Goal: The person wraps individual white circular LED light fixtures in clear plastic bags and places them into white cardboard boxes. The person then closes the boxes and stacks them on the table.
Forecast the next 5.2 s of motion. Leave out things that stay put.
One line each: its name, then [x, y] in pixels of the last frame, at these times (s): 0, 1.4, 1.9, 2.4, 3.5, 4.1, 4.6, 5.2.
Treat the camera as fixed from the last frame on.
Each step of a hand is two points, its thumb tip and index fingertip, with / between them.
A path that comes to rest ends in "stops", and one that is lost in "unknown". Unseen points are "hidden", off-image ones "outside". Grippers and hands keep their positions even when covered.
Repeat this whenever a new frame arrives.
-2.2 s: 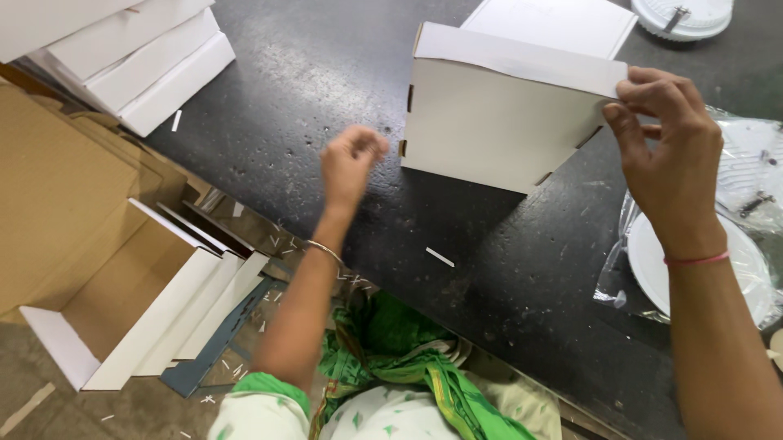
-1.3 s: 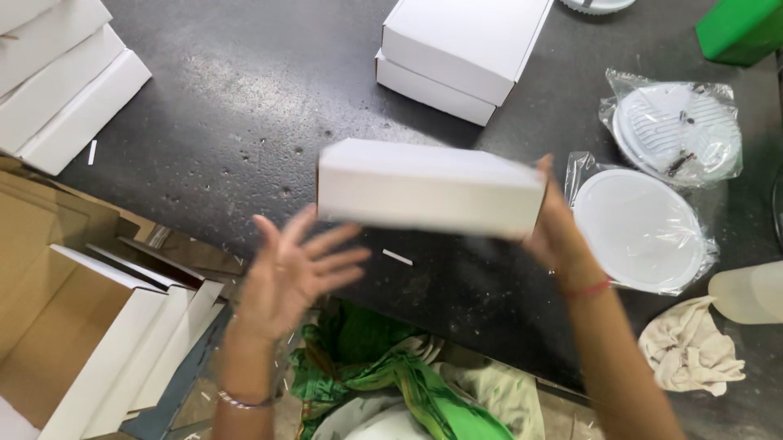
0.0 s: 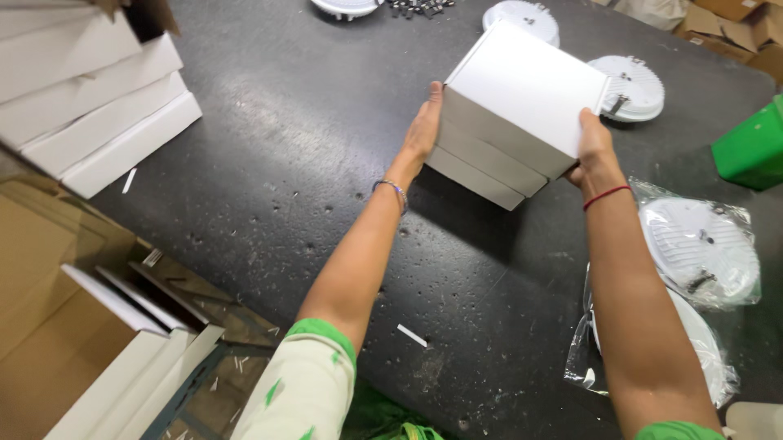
white cardboard box: [520, 104] [541, 136] stops
white cardboard box: hidden hidden hidden [307, 216] [473, 270] [476, 267] [469, 279] [460, 306]
bagged round white LED light: [685, 342] [685, 342] [685, 342] [691, 360] [499, 286] [477, 298] [477, 298] hidden
right hand: [585, 97]/[560, 100] [539, 372]/[521, 349] [551, 427]/[531, 392] [606, 381]/[625, 341] [562, 259]/[552, 251] [622, 209]/[644, 211] [612, 295]/[623, 250] [546, 391]/[552, 319]

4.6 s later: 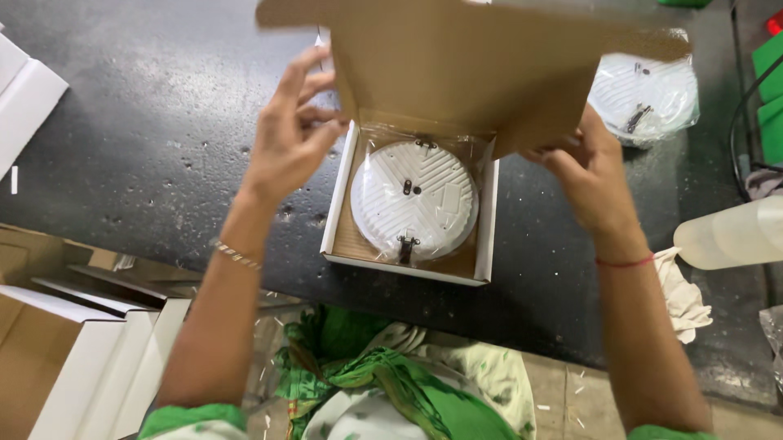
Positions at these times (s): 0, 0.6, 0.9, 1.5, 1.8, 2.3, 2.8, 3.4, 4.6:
white cardboard box: [414, 183] [413, 211] [408, 208] [410, 195] [431, 196] [432, 103] [434, 94] [433, 94] [428, 101]
left hand: [340, 122]/[332, 67] [343, 267]/[342, 188] [346, 295]/[348, 206] [339, 273]/[347, 208] [321, 204]/[288, 118] [336, 44]/[326, 29] outside outside [332, 99]/[329, 63]
right hand: [548, 155]/[551, 103] [500, 264]/[497, 197] [476, 292]/[483, 215] [474, 291]/[485, 212] [542, 226]/[554, 138] [575, 82]/[568, 49] [575, 41]/[568, 17] [575, 72]/[577, 38] [539, 133]/[559, 89]

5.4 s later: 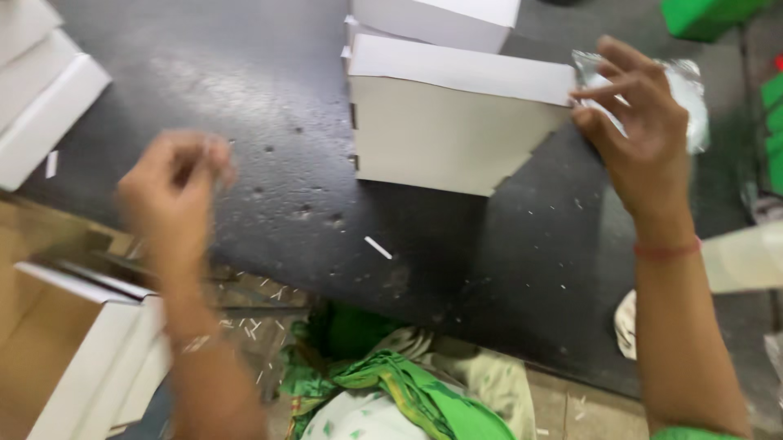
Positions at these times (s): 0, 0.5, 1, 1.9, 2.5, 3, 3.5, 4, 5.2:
white cardboard box: [450, 112] [425, 232] [438, 199] outside outside outside outside hidden hidden
white cardboard box: hidden hidden hidden hidden outside [104, 99] [313, 177] [395, 188] [399, 186]
bagged round white LED light: [667, 104] [667, 104] [667, 104] [667, 104] [667, 104] [667, 104] [659, 104] [659, 166] [388, 227]
left hand: [221, 148]/[220, 153] [287, 261]/[363, 242] [332, 252]/[349, 212] [226, 247]/[202, 208] outside [146, 84]/[110, 32] [355, 252]/[354, 213] [433, 225]/[413, 177] [293, 45]/[277, 41]
right hand: [569, 115]/[586, 80] [601, 174]/[552, 179] [523, 234]/[513, 210] outside [508, 89]/[506, 88] [551, 166]/[553, 159] [611, 159]/[634, 123] [684, 187]/[697, 160] [492, 51]/[497, 28]

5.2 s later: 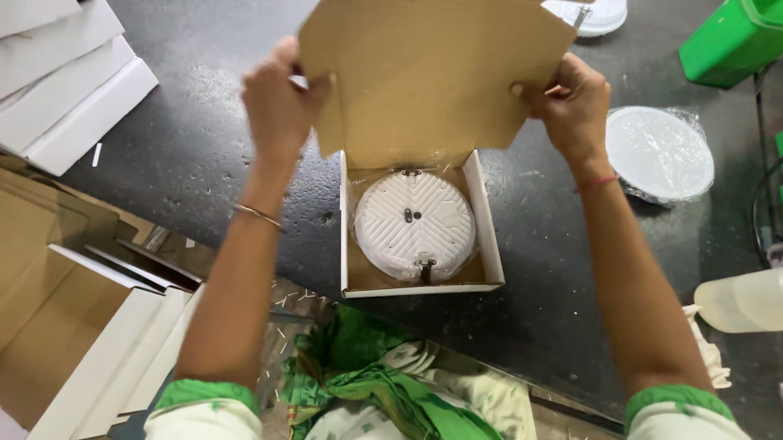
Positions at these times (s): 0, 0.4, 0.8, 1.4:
white cardboard box: [418, 202] [421, 218] [416, 239] [418, 216]
left hand: [333, 64]/[319, 59] [331, 192]/[327, 168] [359, 316]/[350, 244] [360, 287]/[352, 231]
right hand: [517, 83]/[523, 62] [527, 201]/[512, 174] [502, 287]/[488, 236] [500, 290]/[495, 227]

